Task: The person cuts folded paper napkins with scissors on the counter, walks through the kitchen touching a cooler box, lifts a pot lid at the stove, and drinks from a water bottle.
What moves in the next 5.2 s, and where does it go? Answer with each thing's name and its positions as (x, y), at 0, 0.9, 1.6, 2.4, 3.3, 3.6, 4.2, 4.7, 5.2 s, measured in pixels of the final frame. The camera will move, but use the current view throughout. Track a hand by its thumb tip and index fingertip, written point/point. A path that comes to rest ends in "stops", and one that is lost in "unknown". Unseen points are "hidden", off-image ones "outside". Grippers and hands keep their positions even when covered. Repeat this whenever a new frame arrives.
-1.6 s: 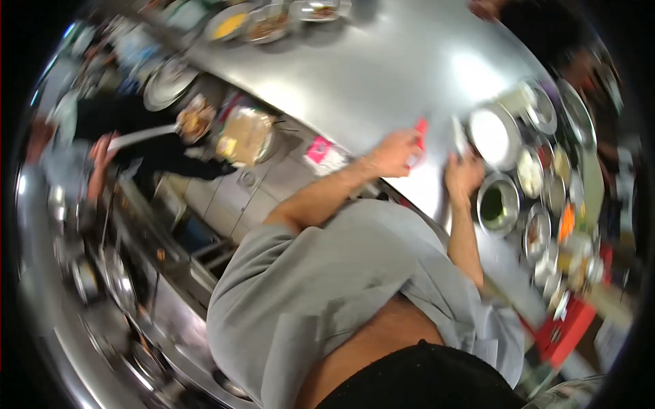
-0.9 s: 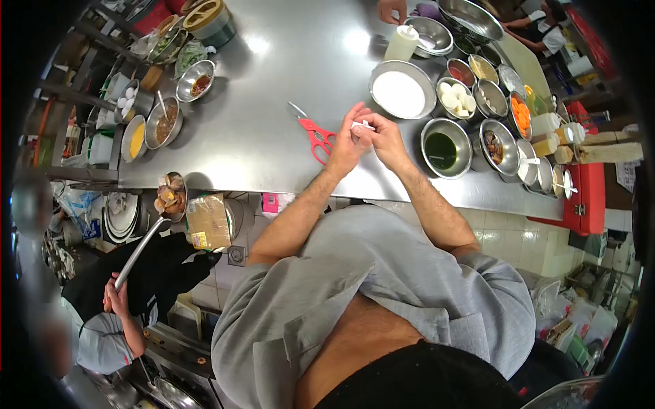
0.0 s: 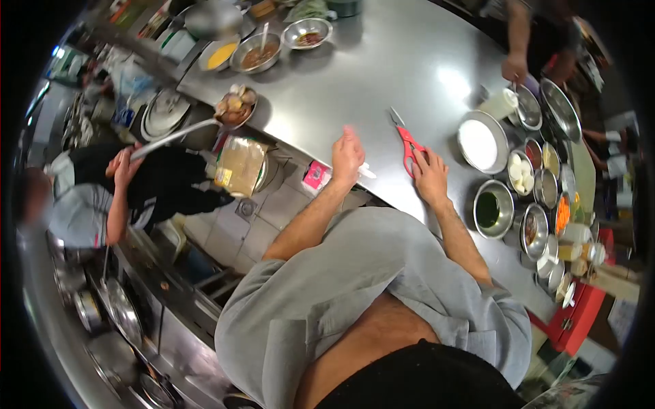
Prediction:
red-handled scissors: (407, 140) (422, 151) (422, 151) hidden hidden hidden hidden hidden hidden
white paper napkin piece: (365, 171) hidden (507, 348) hidden hidden hidden hidden hidden hidden
left hand: (344, 124)/(353, 145) (462, 268)/(483, 258) (488, 321)/(498, 318) (539, 354)/(540, 350) (588, 335)/(591, 330) (602, 297)/(602, 289) (606, 291)/(604, 285) (604, 291)/(602, 288) (599, 289)/(594, 295)
right hand: (411, 164)/(414, 149) (489, 264)/(478, 247) (515, 347)/(500, 346) (540, 372)/(539, 370) (476, 385)/(476, 384) (534, 371)/(533, 371) (564, 336)/(563, 335) (584, 292)/(583, 291) (599, 246)/(597, 243)

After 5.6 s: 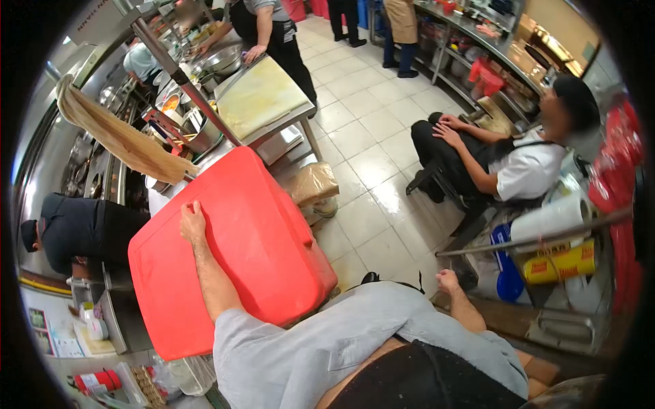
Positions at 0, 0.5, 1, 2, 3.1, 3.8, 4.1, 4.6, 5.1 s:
left hand: (195, 200)/(187, 205) (230, 169)/(214, 175) (212, 181)/(201, 188) (343, 100)/(338, 105) (330, 65)/(325, 68) (346, 61)/(344, 64) (345, 54)/(343, 57) (339, 60)/(336, 63) (338, 63)/(335, 67)
right hand: (434, 274)/(436, 271) (427, 185)/(428, 182) (412, 138)/(412, 137) (411, 92)/(413, 94) (395, 45)/(398, 47) (381, 26)/(383, 28) (388, 33)/(390, 36) (381, 31)/(384, 33) (378, 32)/(381, 34)

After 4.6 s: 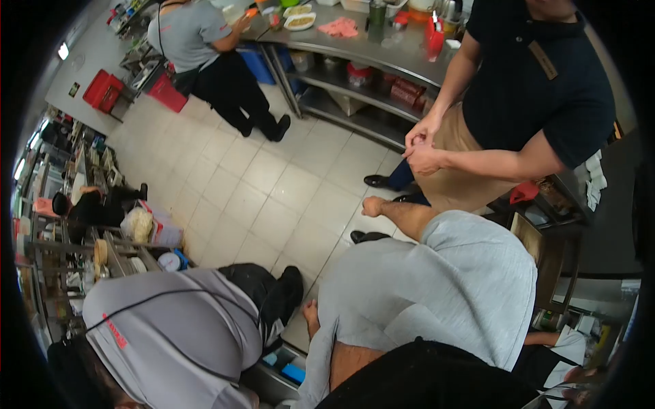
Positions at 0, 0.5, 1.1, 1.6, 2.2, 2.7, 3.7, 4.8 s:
left hand: (315, 296)/(311, 297) (320, 311)/(316, 311) (315, 296)/(311, 296) (314, 295)/(310, 297) (336, 333)/(335, 336) (368, 329)/(368, 333) (402, 375)/(402, 374) (366, 368)/(366, 369)
right hand: (362, 212)/(367, 208) (356, 217)/(361, 213) (370, 213)/(375, 210) (364, 215)/(369, 210) (330, 238)/(331, 231) (320, 241)/(318, 235) (332, 342)/(330, 333) (323, 300)/(325, 292)

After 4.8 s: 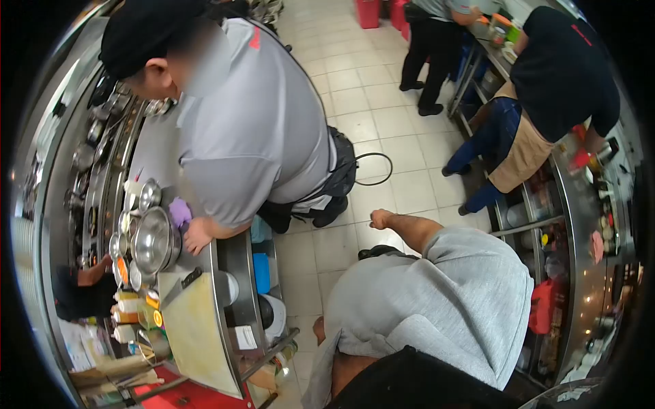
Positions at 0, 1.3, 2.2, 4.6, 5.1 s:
left hand: (324, 315)/(322, 316) (319, 321)/(317, 321) (348, 346)/(348, 347) unknown
right hand: (369, 224)/(375, 221) (367, 237)/(373, 231) outside unknown

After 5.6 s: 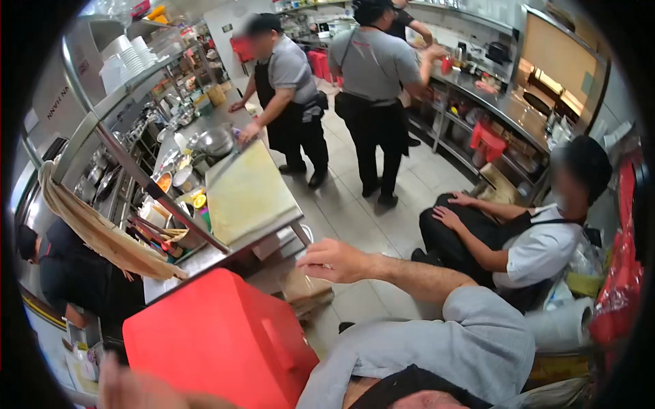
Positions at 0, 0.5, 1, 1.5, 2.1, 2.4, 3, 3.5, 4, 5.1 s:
left hand: (150, 405)/(119, 374) (224, 327)/(207, 316) (228, 332)/(215, 320) (230, 330)/(223, 321) (235, 320)/(229, 310) (248, 352)/(237, 338) outside unknown
right hand: (309, 269)/(301, 264) (401, 360)/(400, 354) outside unknown

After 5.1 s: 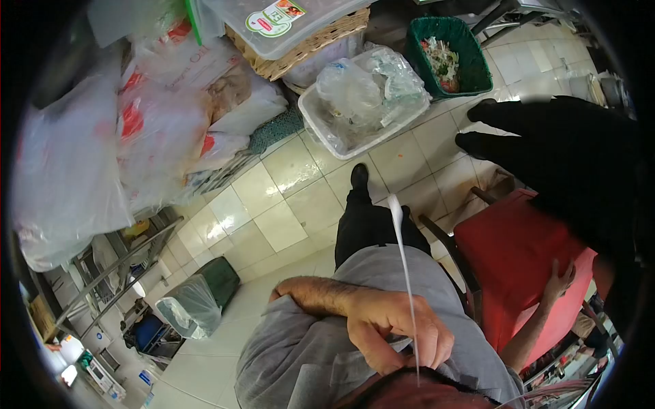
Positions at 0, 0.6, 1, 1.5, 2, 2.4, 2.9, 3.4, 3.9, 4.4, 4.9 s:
right hand: (558, 259)/(573, 255) (565, 266)/(577, 267) (562, 284)/(574, 282) (524, 347)/(530, 349) (533, 351)/(535, 348) (539, 346)/(542, 346) stops

